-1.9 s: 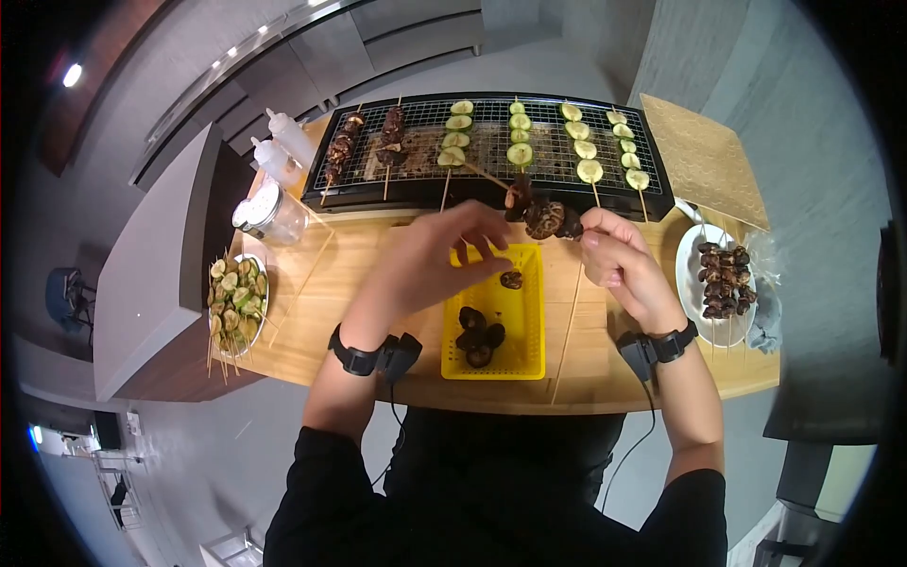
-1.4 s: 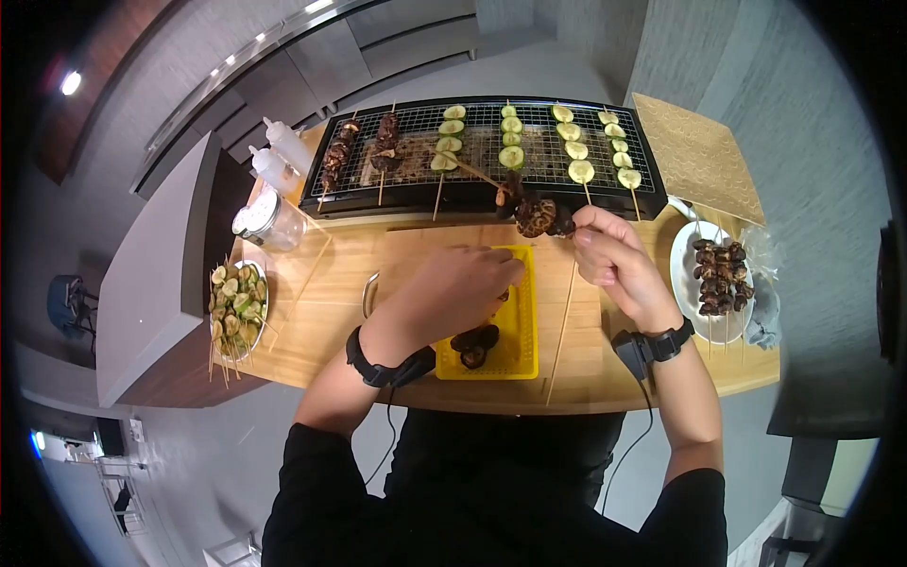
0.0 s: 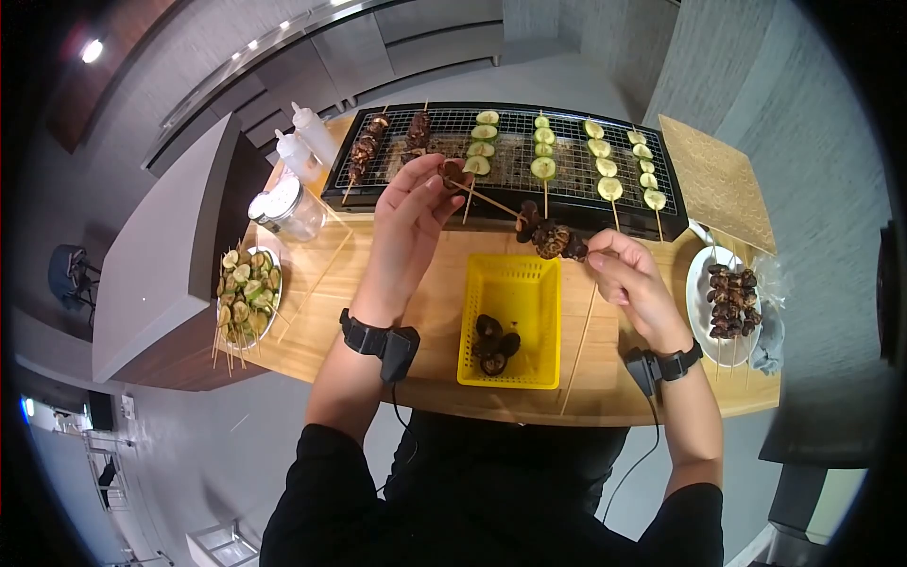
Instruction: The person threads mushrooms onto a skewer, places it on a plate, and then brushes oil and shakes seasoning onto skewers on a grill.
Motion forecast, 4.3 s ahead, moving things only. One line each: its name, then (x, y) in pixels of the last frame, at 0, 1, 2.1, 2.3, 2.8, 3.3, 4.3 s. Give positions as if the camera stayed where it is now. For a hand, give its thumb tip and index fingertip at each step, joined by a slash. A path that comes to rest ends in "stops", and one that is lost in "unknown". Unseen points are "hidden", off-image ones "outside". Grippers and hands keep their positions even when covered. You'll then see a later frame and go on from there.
small brown mushroom: (453, 176) (498, 212) (507, 228) (507, 224) (495, 219) (443, 172) (448, 172)
left hand: (430, 179)/(439, 157) (497, 229)/(489, 188) (508, 248)/(507, 213) (504, 245)/(502, 208) (504, 240)/(499, 201) (442, 188)/(440, 155) (424, 177)/(441, 150)

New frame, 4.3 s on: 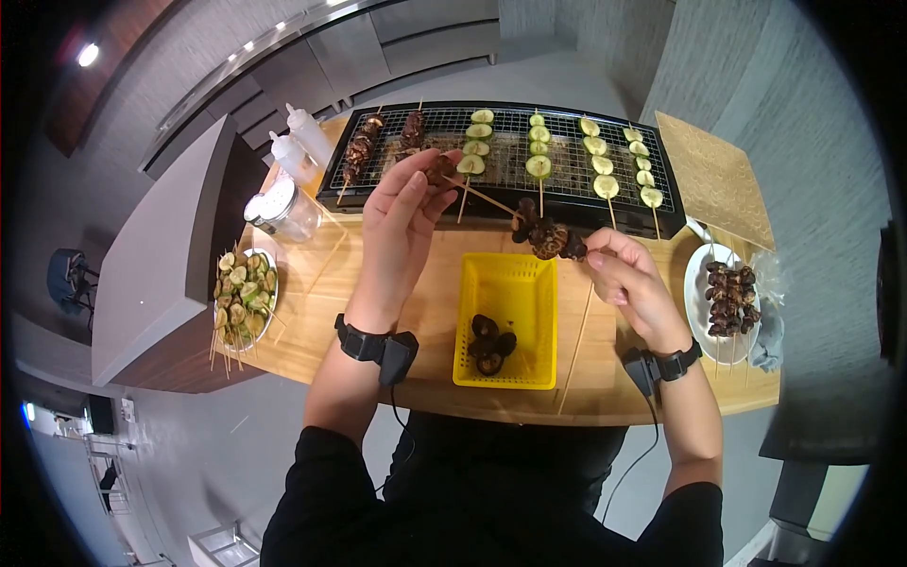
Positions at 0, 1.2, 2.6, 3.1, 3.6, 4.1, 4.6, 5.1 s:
wooden skewer with mushrooms: (537, 231) (536, 228) (531, 245) (530, 249) (576, 205) (636, 186) (730, 306) (727, 307)
dark mushroom with stem: (526, 220) (526, 217) (515, 238) (516, 240) hidden hidden hidden hidden
small brown mushroom: (441, 172) (450, 173) (493, 221) (504, 227) hidden hidden hidden hidden
left hand: (417, 177)/(434, 149) (438, 189)/(431, 152) (497, 243)/(491, 190) (509, 253)/(501, 195) (518, 255)/(520, 221) (520, 273)/(522, 257) stops
right hand: (593, 254)/(589, 255) (593, 253)/(587, 253) (587, 264)/(585, 263) (588, 265)/(585, 264) (620, 239)/(617, 240) (681, 226)/(669, 231) (730, 336)/(730, 329) (716, 347)/(723, 338)

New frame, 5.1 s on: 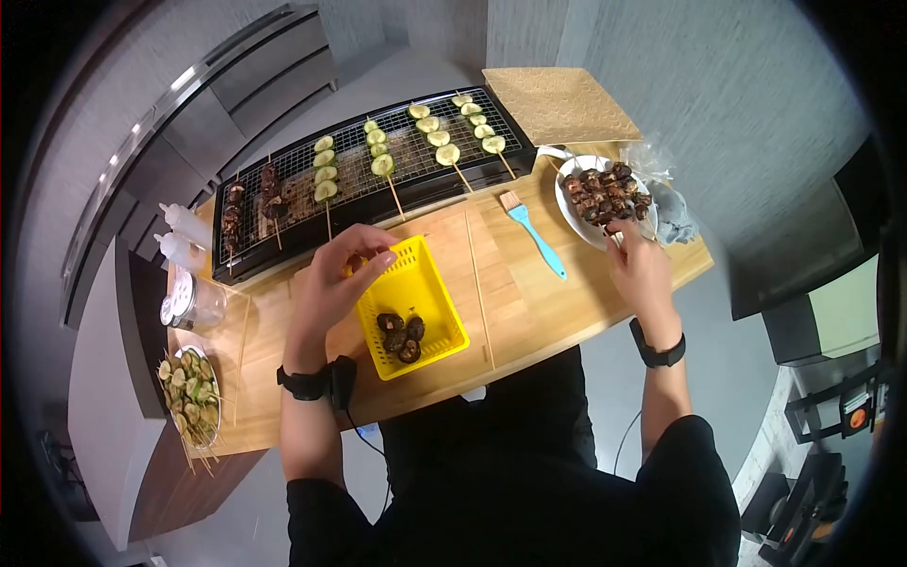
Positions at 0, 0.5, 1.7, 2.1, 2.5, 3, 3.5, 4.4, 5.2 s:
wooden skewer with mushrooms: (598, 201) (578, 203) stops
thin wooden skewer: (480, 288) (480, 288) (502, 231) (405, 155) (370, 201) (359, 218) (361, 220) (359, 214) (365, 228)
small dark mushroom: hidden hidden (377, 261) (304, 210) (299, 211) (296, 212) (302, 212) (300, 203) (358, 228)
left hand: (389, 258)/(390, 250) (411, 302)/(410, 288) (388, 270)/(383, 258) (311, 220)/(298, 198) (305, 222)/(290, 203) (307, 221)/(289, 204) (311, 226)/(294, 207) (284, 219)/(284, 202) (350, 237)/(348, 220)
right hand: (613, 241)/(616, 231) (568, 259)/(571, 253) (545, 275)/(546, 266) (469, 199)/(468, 192) (438, 214)/(435, 212) (432, 226)/(430, 225) (430, 227)/(428, 225) (432, 225)/(430, 222) (431, 236)/(428, 234)

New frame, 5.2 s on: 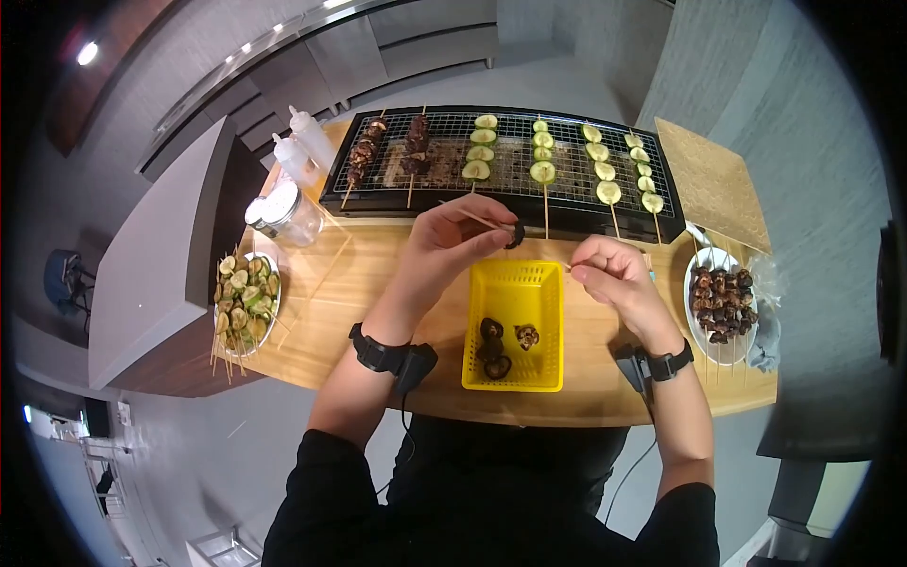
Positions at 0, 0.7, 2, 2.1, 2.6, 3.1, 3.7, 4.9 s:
thin wooden skewer: (524, 238) (511, 265) (541, 204) (543, 203) (541, 197) (512, 216) stops
small dark mushroom: (514, 234) (550, 280) (574, 242) (576, 241) (580, 242) (566, 255) stops
cracked brown mushroom: (526, 336) (526, 336) (528, 335) (528, 331) (505, 224) (429, 172) (441, 183) (437, 178)
left hand: (503, 239)/(508, 220) (539, 289)/(544, 268) (526, 342)/(528, 330) (525, 336)/(525, 325) (490, 229)/(487, 213) (414, 179)/(431, 155) (422, 180)/(452, 168) (419, 181)/(461, 162)
right hand: (577, 273)/(575, 270) (562, 289)/(559, 287) (587, 250)/(578, 261) (591, 249)/(580, 261) (593, 250)/(582, 259) (580, 263)/(572, 273) stops

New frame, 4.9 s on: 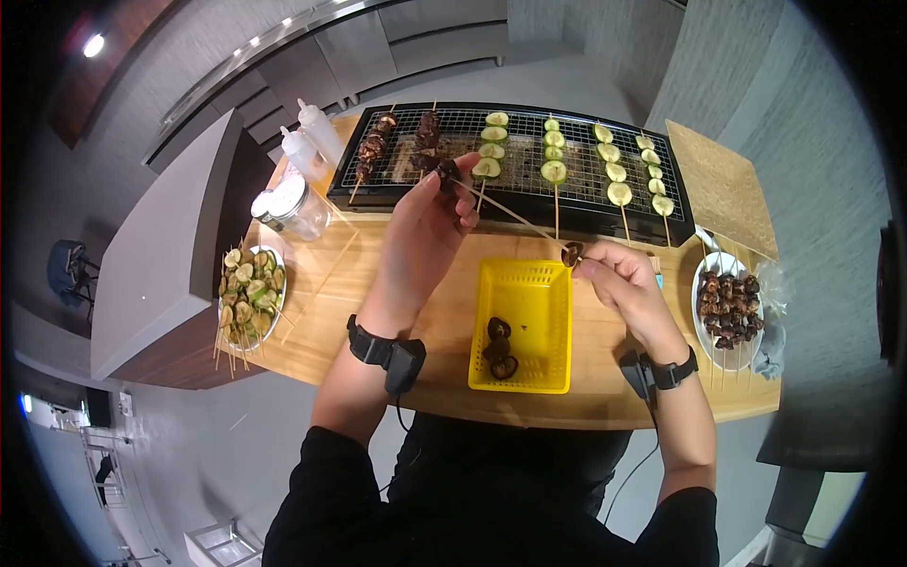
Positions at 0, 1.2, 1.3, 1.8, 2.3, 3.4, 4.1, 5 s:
thin wooden skewer: (519, 218) (517, 233) (513, 233) (530, 267) (545, 194) (536, 208) (515, 215) (517, 216)
small dark mushroom: (571, 255) (568, 259) (567, 261) (562, 273) (593, 235) (583, 243) (572, 249) (572, 250)
cracked brown mushroom: (448, 174) (520, 223) (529, 235) (551, 274) (585, 233) (575, 239) (563, 246) (562, 248)
dark mushroom cap: (497, 329) (497, 329) (497, 329) (497, 329) hidden (456, 180) (453, 175) (462, 181)
left hand: (430, 178)/(473, 159) (522, 242)/(533, 215) (529, 254)/(538, 227) (554, 303)/(566, 259) (492, 322)/(514, 320) (435, 183)/(453, 157) (430, 183)/(446, 152) (450, 196)/(448, 152)
right hand: (585, 266)/(578, 275) (582, 273)/(574, 277) (580, 276)/(572, 278) (575, 287)/(566, 289) (605, 254)/(593, 259) (594, 256)/(585, 264) (585, 261)/(579, 270) (584, 262)/(576, 271)

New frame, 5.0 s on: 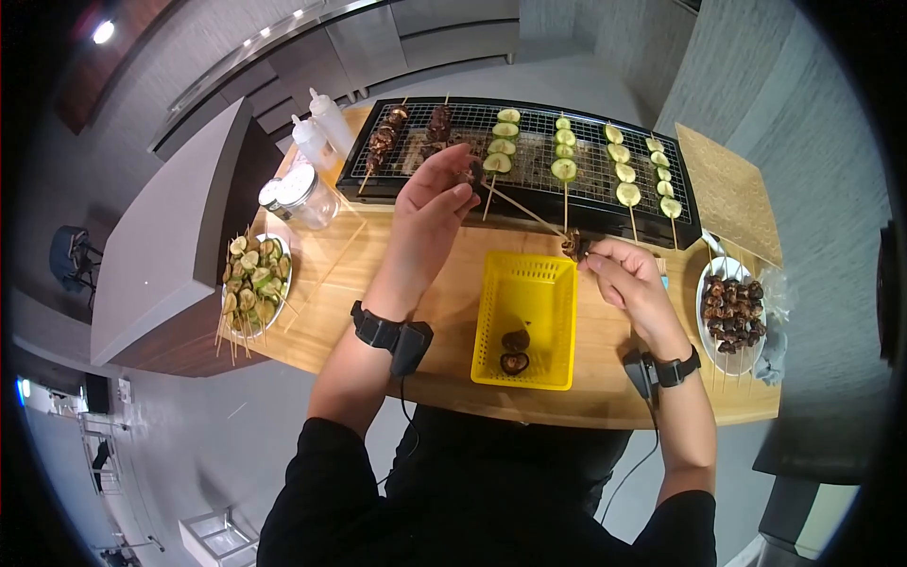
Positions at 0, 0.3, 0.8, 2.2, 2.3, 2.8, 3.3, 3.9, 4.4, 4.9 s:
thin wooden skewer: (527, 211) (528, 217) (519, 236) (556, 201) (554, 199) (549, 202) (543, 206) (537, 207) (529, 215) (527, 218)
small dark mushroom: (581, 247) (581, 252) (574, 265) hidden hidden hidden hidden hidden hidden hidden
cracked brown mushroom: (571, 245) (571, 249) (561, 262) (590, 236) (589, 236) (583, 237) (581, 239) (579, 242) (575, 250) (573, 250)
dark mushroom cap: (475, 174) (495, 188) (543, 240) (575, 228) (575, 228) (569, 230) (566, 235) (565, 237) (560, 245) (559, 245)
round brown mushroom: (516, 340) (516, 340) (516, 340) (532, 252) (515, 211) (468, 173) (457, 168) stops
left hand: (462, 188)/(461, 145) (484, 206)/(483, 154) (533, 258)/(541, 200) (528, 275)/(541, 236) (515, 238)/(513, 193) (475, 195)/(460, 156) (467, 193)/(443, 153) stops
right hand: (592, 260)/(584, 268) (592, 263)/(581, 271) (585, 279)/(576, 286) (606, 255)/(594, 261) (607, 254)/(596, 262) (604, 255)/(593, 263) (600, 258)/(591, 267) (599, 260)/(591, 269) (597, 268)/(585, 276) (595, 269)/(584, 275)

